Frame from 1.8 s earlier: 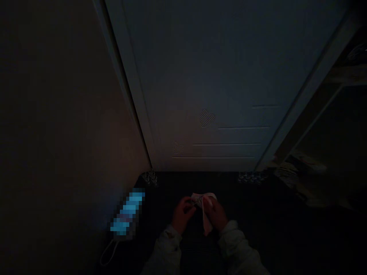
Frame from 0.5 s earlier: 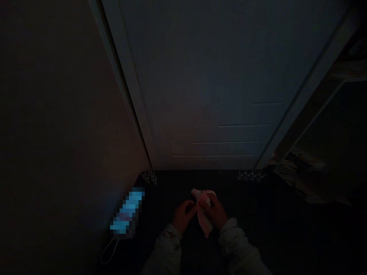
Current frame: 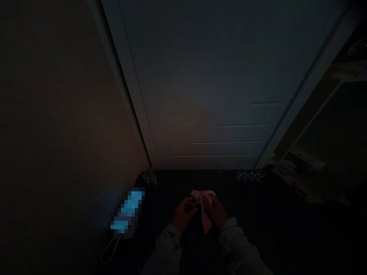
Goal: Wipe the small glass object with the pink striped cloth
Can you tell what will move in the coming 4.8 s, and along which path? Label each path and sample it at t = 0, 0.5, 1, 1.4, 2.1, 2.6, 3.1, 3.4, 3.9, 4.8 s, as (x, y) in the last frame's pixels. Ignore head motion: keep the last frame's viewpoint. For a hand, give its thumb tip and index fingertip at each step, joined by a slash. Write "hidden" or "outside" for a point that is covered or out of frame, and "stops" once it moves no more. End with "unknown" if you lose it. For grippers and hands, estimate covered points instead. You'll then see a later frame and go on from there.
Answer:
left hand: (197, 209)/(194, 200) (197, 207)/(194, 203) (196, 206)/(194, 205) (196, 205)/(194, 204) (193, 202)/(193, 206) (195, 206)/(193, 199) (197, 209)/(195, 203) (197, 208)/(194, 202) (196, 207)/(194, 201) (195, 205)/(194, 201)

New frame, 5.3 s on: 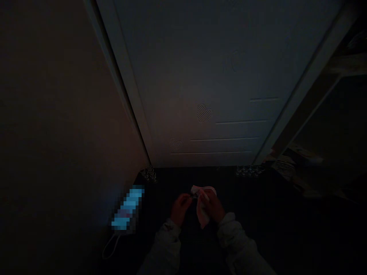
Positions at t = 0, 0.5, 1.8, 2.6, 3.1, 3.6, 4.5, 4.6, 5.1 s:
left hand: (191, 199)/(191, 197) (192, 199)/(193, 200) (198, 208)/(195, 204) (195, 202)/(194, 201) (193, 200)/(192, 200) (193, 200)/(193, 199) (191, 197)/(191, 198) stops

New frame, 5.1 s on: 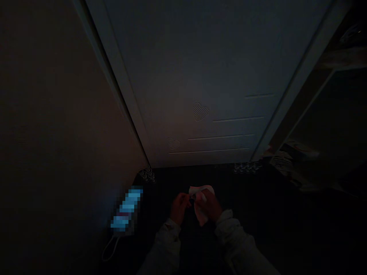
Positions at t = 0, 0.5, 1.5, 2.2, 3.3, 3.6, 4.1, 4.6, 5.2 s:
left hand: (189, 195)/(190, 197) (188, 194)/(190, 203) (190, 198)/(191, 195) (192, 200)/(192, 196) (194, 202)/(193, 198) (193, 200)/(192, 197) (192, 202)/(191, 193) (188, 198)/(186, 191) (187, 198)/(186, 189)
right hand: (199, 199)/(199, 198) (198, 200)/(199, 197) (197, 198)/(199, 196) (199, 195)/(199, 193) (202, 192)/(199, 194) (202, 192)/(199, 193) (198, 197)/(198, 193) (200, 193)/(197, 189) (197, 198)/(195, 195)

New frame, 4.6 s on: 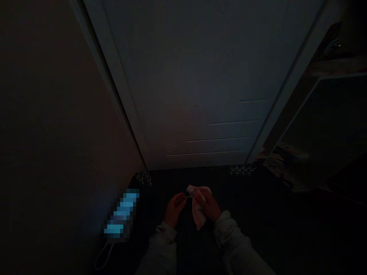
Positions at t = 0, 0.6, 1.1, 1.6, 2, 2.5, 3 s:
pink striped cloth: (198, 204) (197, 205) (198, 205) (191, 202) (191, 204) (191, 203) (190, 207)
left hand: (186, 201)/(184, 194) (185, 201)/(184, 192) (190, 205)/(189, 197) (187, 202)/(187, 196) (187, 202)/(187, 197) (190, 206)/(190, 198) (182, 200)/(181, 194)
right hand: (198, 196)/(195, 192) (195, 200)/(192, 198) (196, 198)/(197, 193) (193, 193)/(186, 193) (192, 197)/(187, 195) (189, 201)/(187, 196) (187, 202)/(184, 196)

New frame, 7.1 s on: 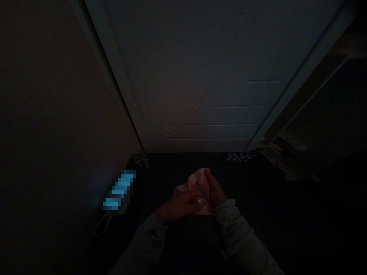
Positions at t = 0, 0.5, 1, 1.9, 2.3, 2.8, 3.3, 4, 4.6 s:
pink striped cloth: (196, 189) (194, 191) (192, 195) (191, 195) (191, 194) (191, 196) stops
small glass object: (200, 201) (181, 177) (187, 179) stops
left hand: (202, 204)/(206, 200) (188, 180)/(185, 173) (186, 182)/(187, 177) (186, 186)/(192, 177) (186, 185)/(189, 179) (187, 185)/(186, 180) (185, 183)/(184, 180) stops
right hand: (205, 174)/(195, 177) (203, 172)/(198, 171) (195, 181)/(193, 181) (190, 186)/(191, 177) (194, 184)/(194, 180) (195, 185)/(194, 180) (194, 186)/(193, 179) (195, 182)/(193, 181) (196, 182)/(195, 181)

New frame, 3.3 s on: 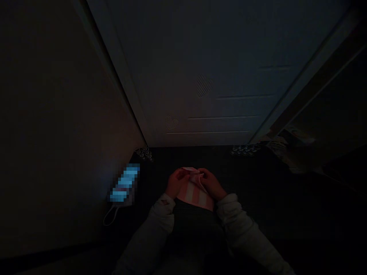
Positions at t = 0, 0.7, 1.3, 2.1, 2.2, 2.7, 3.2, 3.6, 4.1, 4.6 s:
small glass object: (190, 173) (191, 174) (190, 174) (190, 175) (190, 175) (190, 175) (185, 175) (182, 173) (183, 172) (188, 173)
left hand: (189, 176)/(188, 173) (189, 176)/(189, 173) (188, 177)/(187, 174) (187, 178)/(186, 174) (187, 178)/(186, 174) (187, 177)/(185, 174) (183, 174)/(182, 171) (180, 172)/(179, 170) (180, 173)/(177, 170) (189, 179)/(189, 174)

